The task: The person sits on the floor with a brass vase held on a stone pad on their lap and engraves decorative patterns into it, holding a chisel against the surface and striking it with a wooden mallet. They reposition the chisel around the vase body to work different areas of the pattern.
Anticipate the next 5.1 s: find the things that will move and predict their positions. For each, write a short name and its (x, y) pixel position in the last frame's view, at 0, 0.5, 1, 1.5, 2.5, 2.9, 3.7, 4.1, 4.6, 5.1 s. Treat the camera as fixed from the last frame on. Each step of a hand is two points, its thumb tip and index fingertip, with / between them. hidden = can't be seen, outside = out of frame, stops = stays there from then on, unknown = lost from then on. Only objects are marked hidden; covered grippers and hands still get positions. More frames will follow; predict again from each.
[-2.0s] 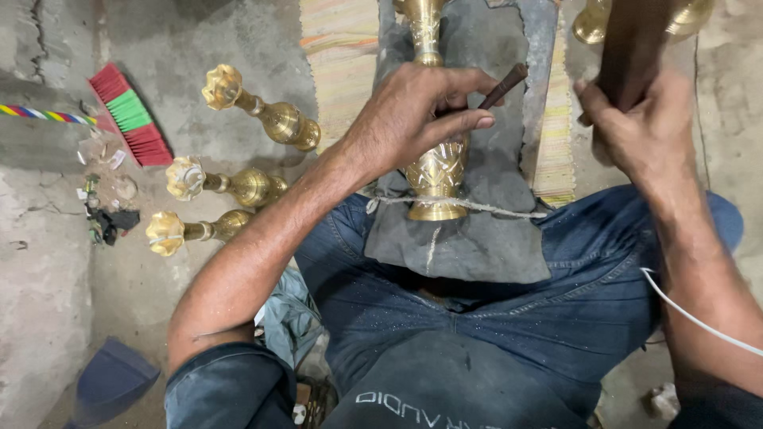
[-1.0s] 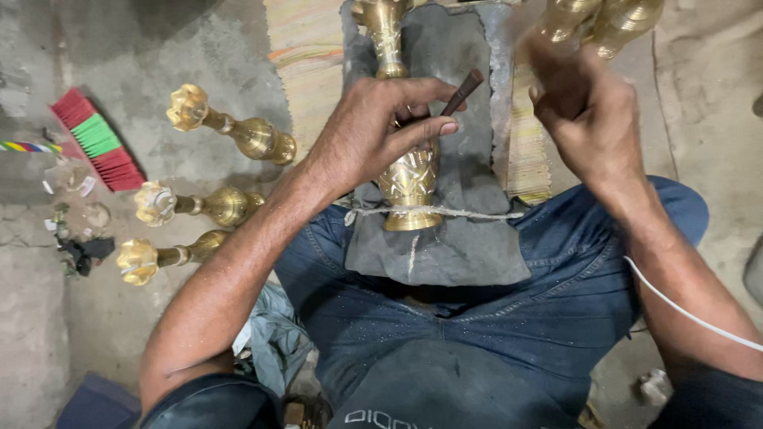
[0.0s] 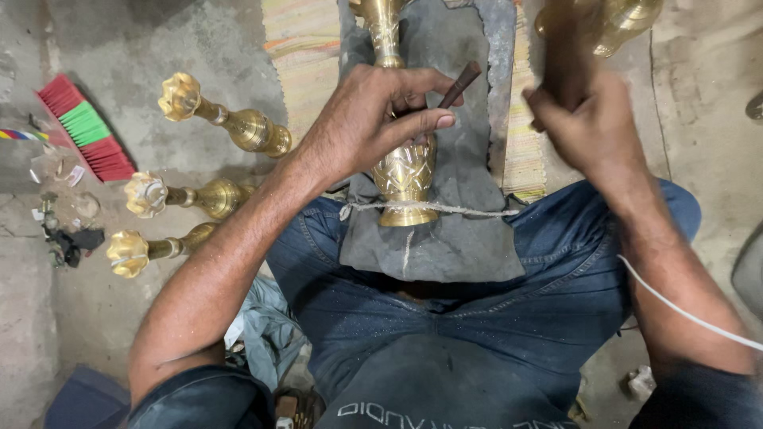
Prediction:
dark metal chisel: (447, 101) (443, 104) (445, 100) (446, 101) (445, 100) (443, 106) (410, 93) (421, 83) (442, 118) (442, 135)
wooden block mallet: (570, 60) (523, 83) (524, 79) (556, 69) (556, 69) (532, 83) (602, 378) (502, 148) (497, 55) (506, 97)
left hand: (448, 119)/(456, 86) (440, 125)/(448, 93) (439, 125)/(449, 94) (446, 121)/(455, 83) (449, 118)/(458, 81) (444, 125)/(452, 94) (415, 110)/(425, 81) (426, 106)/(428, 77) (442, 142)/(441, 111) (444, 156)/(438, 139)
right hand: (529, 98)/(539, 83) (528, 108)/(545, 80) (531, 110)/(547, 78) (529, 95)/(549, 81) (554, 99)/(558, 78) (559, 107)/(561, 81) (601, 321)/(610, 310) (500, 145)/(507, 135) (509, 88)/(524, 35) (528, 95)/(538, 77)

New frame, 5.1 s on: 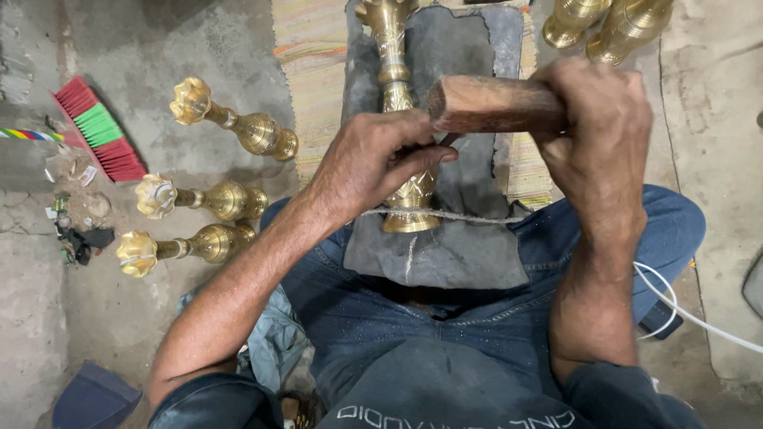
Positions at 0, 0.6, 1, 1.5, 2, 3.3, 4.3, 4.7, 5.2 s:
dark metal chisel: (446, 142) (449, 131) (449, 133) (452, 132) (446, 126) (453, 117) (452, 110) stops
wooden block mallet: (510, 106) (515, 89) (513, 91) (520, 81) (541, 75) (521, 77) (517, 82) (549, 63) (530, 68)
left hand: (448, 163)/(442, 146) (452, 154)/(451, 121) (448, 158)/(451, 131) (452, 152)/(456, 119) (446, 149)/(447, 118) (453, 140)/(455, 106) (450, 137)/(457, 104) (449, 132)/(455, 100) (449, 132)/(458, 95)
right hand: (532, 104)/(542, 86) (527, 97)/(549, 79) (524, 88)/(545, 66) (535, 93)/(542, 73) (520, 98)/(539, 77) (521, 103)/(545, 72) (520, 88)/(549, 58) (523, 105)/(547, 78) (526, 95)/(557, 72)

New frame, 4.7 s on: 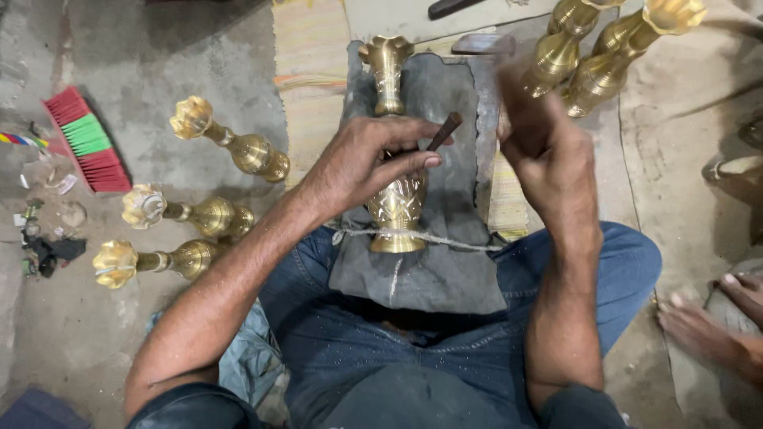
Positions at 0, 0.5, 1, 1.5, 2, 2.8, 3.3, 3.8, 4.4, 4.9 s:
dark metal chisel: (436, 142) (437, 141) (437, 137) (436, 133) (453, 247) (389, 155) (406, 158) (408, 164) (411, 159) (411, 157)
wooden block mallet: (525, 110) (509, 113) (497, 118) (516, 110) (421, 144) (425, 76) (452, 110) (462, 126) (466, 103) (525, 93)
left hand: (436, 163)/(442, 136) (436, 163)/(445, 131) (430, 162)/(431, 134) (434, 153)/(436, 131) (453, 255)/(449, 239) (395, 173)/(386, 139) (410, 179)/(407, 152) (412, 185)/(411, 154) (411, 185)/(408, 156) (412, 182)/(409, 148)
right hand: (502, 144)/(523, 123) (505, 136)/(532, 118) (503, 144)/(523, 118) (504, 138)/(527, 112) (406, 191)/(429, 143) (436, 119)/(448, 73) (479, 124)/(480, 97) (491, 118)/(504, 104) (481, 126)/(499, 111) (486, 119)/(494, 102)

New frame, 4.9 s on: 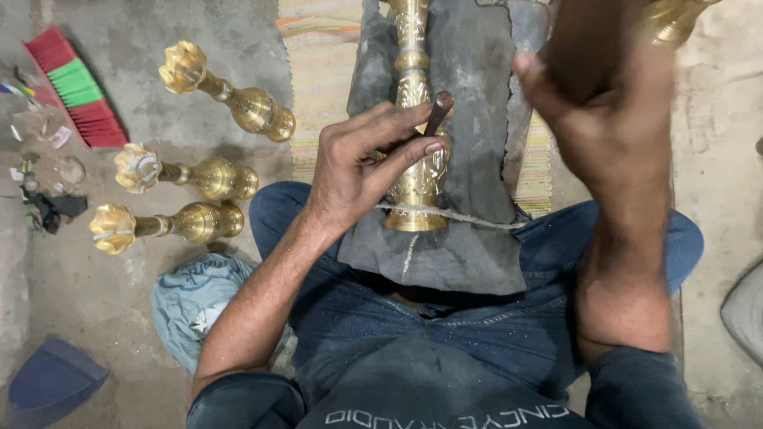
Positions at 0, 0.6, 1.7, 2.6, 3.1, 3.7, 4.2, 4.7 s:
wooden block mallet: (587, 45) (546, 46) (608, 32) (564, 37) (498, 68) (514, 46) (495, 65) (516, 39)
right hand: (531, 78)/(546, 57) (536, 71)/(551, 44) (530, 65)/(556, 57) (533, 73)/(554, 65) (537, 79)/(556, 60) (536, 75)/(566, 54) (528, 71)/(554, 36) (511, 63)/(555, 39)

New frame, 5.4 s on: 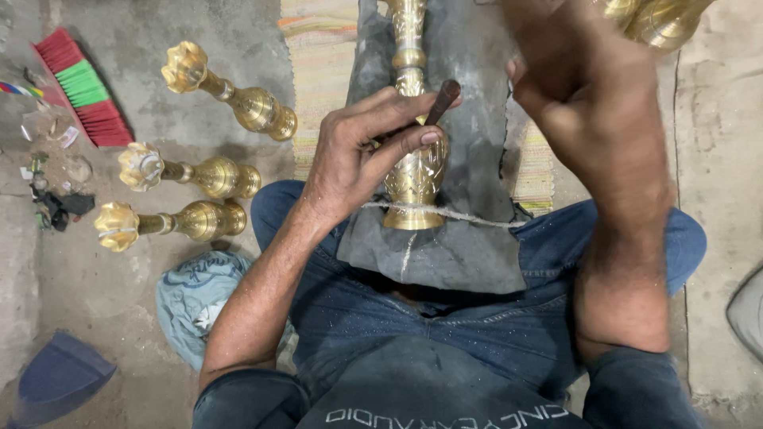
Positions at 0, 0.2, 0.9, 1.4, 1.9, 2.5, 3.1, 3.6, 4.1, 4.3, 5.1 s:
dark metal chisel: (436, 112) (422, 99) (429, 109) (433, 107) stops
wooden block mallet: (546, 42) (546, 26) (509, 49) (492, 60) (512, 42) (516, 40) (506, 45) (519, 30) (562, 37) (532, 31) (517, 39)
right hand: (521, 75)/(544, 61) (540, 65)/(561, 30) (527, 68)/(554, 55) (524, 58)/(560, 45) (522, 60)/(556, 27) (544, 70)/(556, 42) (536, 68)/(555, 41) (524, 49)/(565, 46) (526, 70)/(543, 43) (522, 59)/(553, 44) (515, 62)/(553, 55)

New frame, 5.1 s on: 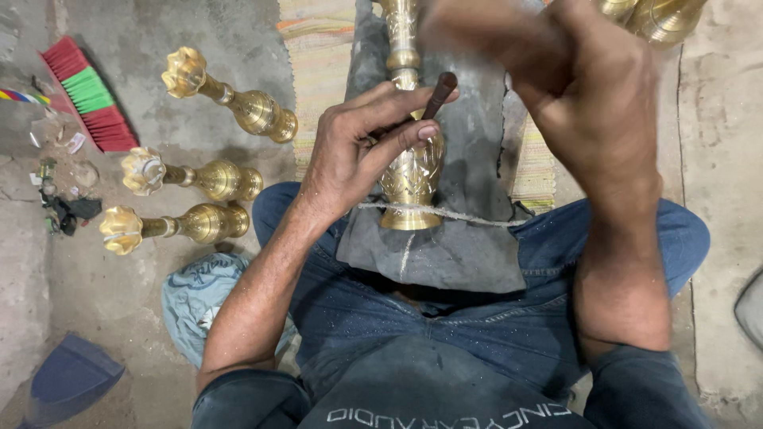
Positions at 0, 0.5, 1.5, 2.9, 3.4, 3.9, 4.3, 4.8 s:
dark metal chisel: (433, 106) (430, 100) (341, 102) (405, 126) (405, 126) (403, 122) (407, 123) (411, 120)
wooden block mallet: (510, 38) (516, 32) (435, 67) (457, 42) (463, 32) (545, 7) (459, 56) (470, 20)
left hand: (430, 134)/(436, 95) (433, 126)/(427, 86) (364, 117)/(350, 83) (418, 147)/(398, 115) (419, 147)/(399, 112) (417, 141)/(397, 107) (420, 143)/(398, 109) (422, 143)/(403, 108)
right hand: (509, 60)/(547, 53) (536, 57)/(564, 27) (418, 137)/(446, 59) (515, 36)/outside (513, 44)/(522, 8) (504, 39)/(516, 8) (527, 45)/(533, 28) (518, 56)/(525, 18)

